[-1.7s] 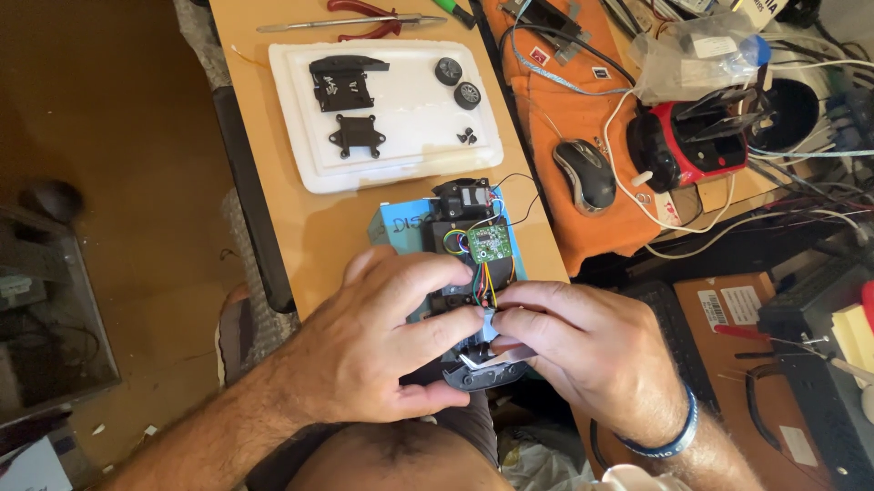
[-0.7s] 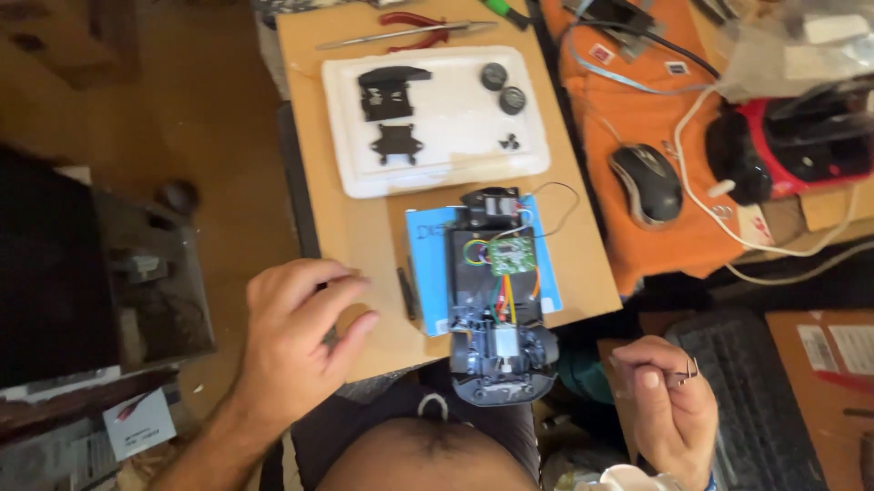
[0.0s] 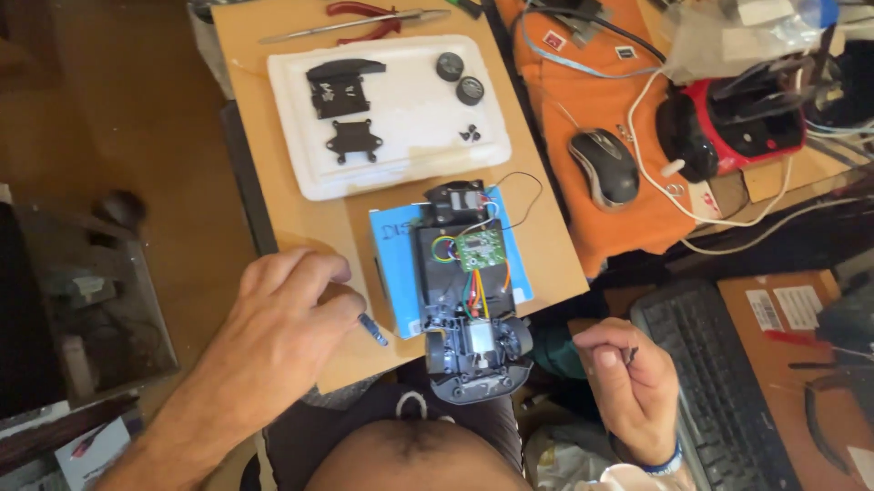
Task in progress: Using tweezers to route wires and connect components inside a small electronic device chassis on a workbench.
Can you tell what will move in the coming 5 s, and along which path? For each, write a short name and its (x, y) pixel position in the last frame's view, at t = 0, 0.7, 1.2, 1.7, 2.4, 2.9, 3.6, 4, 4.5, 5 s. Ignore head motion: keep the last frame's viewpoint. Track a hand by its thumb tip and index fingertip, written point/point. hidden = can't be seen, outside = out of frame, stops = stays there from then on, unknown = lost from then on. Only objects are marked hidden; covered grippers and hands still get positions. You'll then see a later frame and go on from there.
metal tweezers: (628, 356) (627, 412) (564, 464) (576, 466) (582, 431) outside outside (550, 472) (565, 386) (531, 382)
black plastic steering link bar: (371, 329) (404, 391) (496, 420) (496, 416) (499, 404) (509, 475) outside (488, 446) (504, 372) (474, 372)
left hand: (340, 324)/(344, 314) (360, 396)/(371, 368) (452, 430)/(463, 409) (445, 462)/(468, 427) (459, 427)/(468, 425) (455, 474)/(474, 436) outside/(486, 461) (476, 454)/(467, 439) (440, 417)/(423, 354) (454, 403)/(446, 353)
right hand: (602, 349)/(577, 343) (576, 402)/(575, 381) (500, 427)/(517, 399) (520, 419)/(530, 401) (518, 395)/(528, 381) (529, 487)/(531, 455) (536, 454)/(528, 447) (512, 425)/(521, 412) (557, 365)/(549, 354) (536, 373)/(529, 354)

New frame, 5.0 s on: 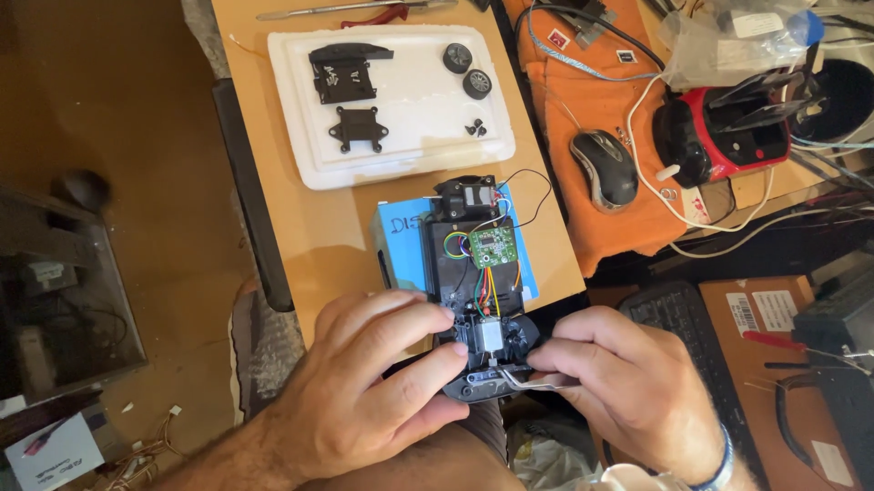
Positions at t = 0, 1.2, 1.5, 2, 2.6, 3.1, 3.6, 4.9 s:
metal tweezers: (538, 383) (546, 371) (573, 384) (586, 388) (566, 413) (559, 483) (550, 481) (547, 462)
black plastic steering link bar: (492, 375) (488, 382) (488, 382) (519, 402) (557, 428) outside (533, 487) (528, 479)
left hand: (465, 405)/(459, 354) (460, 398)/(451, 342) (467, 379)/(467, 340) (492, 346)/(484, 349) (518, 353)/(509, 343) (503, 365)/(462, 388) (512, 369)/(477, 407) (521, 334)/(474, 363)
right hand: (543, 375)/(536, 356) (557, 374)/(559, 359) (572, 389)/(571, 366) (572, 397)/(574, 372) (560, 428)/(547, 396) (553, 480)/(536, 458) (537, 465)/(530, 435) (531, 451)/(526, 431)

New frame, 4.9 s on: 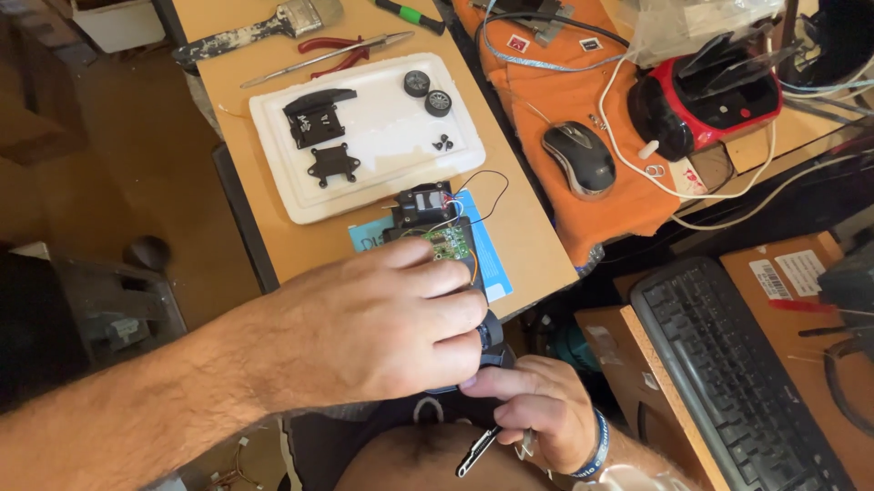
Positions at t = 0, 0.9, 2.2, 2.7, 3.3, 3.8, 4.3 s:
metal tweezers: (526, 443) (571, 377) (506, 367) (501, 373) (555, 347) (553, 351) (538, 343)
black plastic steering link bar: (477, 451) (516, 380) (441, 349) (457, 349) (461, 341) (457, 338) (464, 333)
left hand: (464, 321)/(422, 352) (465, 329)/(451, 321) (398, 351)/(400, 342) (431, 380)/(424, 360) (431, 378)/(430, 354) (416, 367)/(429, 354) (417, 379)/(449, 363)
right hand: (507, 434)/(507, 416) (533, 346)/(546, 350) (516, 352)/(498, 336) (511, 356)/(517, 340) (521, 343)/(506, 329) (517, 348)/(512, 319) (509, 340)/(498, 316)

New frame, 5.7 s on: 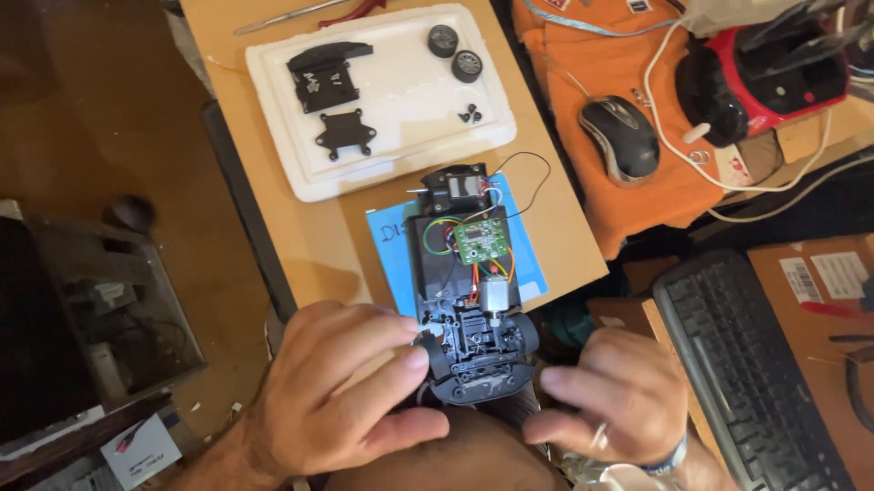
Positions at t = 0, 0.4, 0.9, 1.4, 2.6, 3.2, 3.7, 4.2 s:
metal tweezers: (598, 438) (520, 434) (528, 428) (540, 425) (559, 403) stops
black plastic steering link bar: (478, 363) (465, 366) (480, 360) (466, 359) (488, 352) (497, 353) (507, 352) (506, 343)
left hand: (443, 426)/(413, 360) (429, 389)/(430, 365) (463, 407)/(459, 357) (425, 371)/(425, 349) (448, 360)/(455, 353) (474, 389)/(475, 351) (483, 364)/(496, 355) (500, 385)/(479, 341)
right hand: (529, 434)/(548, 372) (512, 379)/(493, 359) (513, 399)/(501, 355) (517, 389)/(507, 355) (523, 355)/(517, 347) (519, 383)/(520, 345) (520, 378)/(519, 346) (526, 378)/(525, 345)

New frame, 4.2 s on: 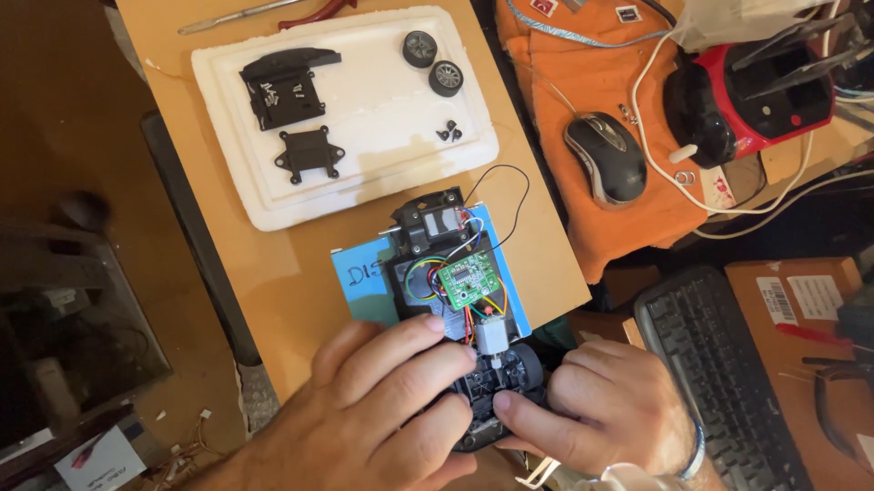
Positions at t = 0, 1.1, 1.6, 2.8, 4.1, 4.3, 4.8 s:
metal tweezers: (541, 472) (552, 380) (515, 394) (505, 397) (519, 392) (521, 390) (521, 418)
left hand: (476, 459)/(453, 406) (466, 412)/(476, 422) (467, 424)/(479, 427) (461, 430)/(481, 425) outside/(459, 430) outside/(456, 434) (465, 425)/(468, 393)
right hand: (504, 436)/(504, 400) (567, 392)/(560, 361) (528, 410)/(530, 390) (515, 408)/(525, 400) (528, 399)/(541, 392) (531, 395)/(544, 388) (528, 425)/(548, 413)

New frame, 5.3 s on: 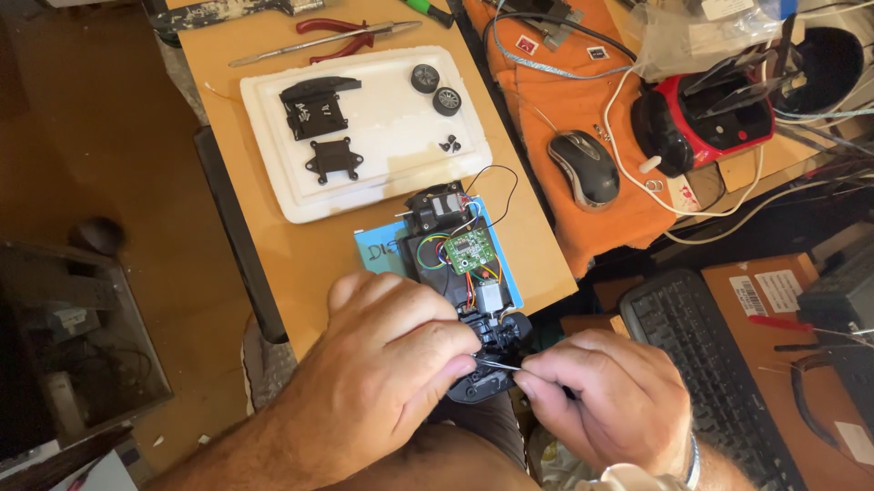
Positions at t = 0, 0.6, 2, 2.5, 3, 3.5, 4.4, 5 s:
metal tweezers: (511, 367) (567, 405) outside outside outside hidden hidden (527, 451)
left hand: (474, 356)/(472, 351) (475, 377)/(474, 365) (505, 471)/(496, 458) outside/(494, 471) outside/(511, 480) outside/(525, 480) (482, 488)/outside (465, 430)/(463, 446)
right hand: (521, 375)/(534, 363) (510, 418)/(535, 363) (527, 432)/(525, 448) (509, 477)/(518, 451) outside/(528, 467) (518, 468)/(540, 473) (529, 468)/(536, 482) (546, 455)/(546, 432)

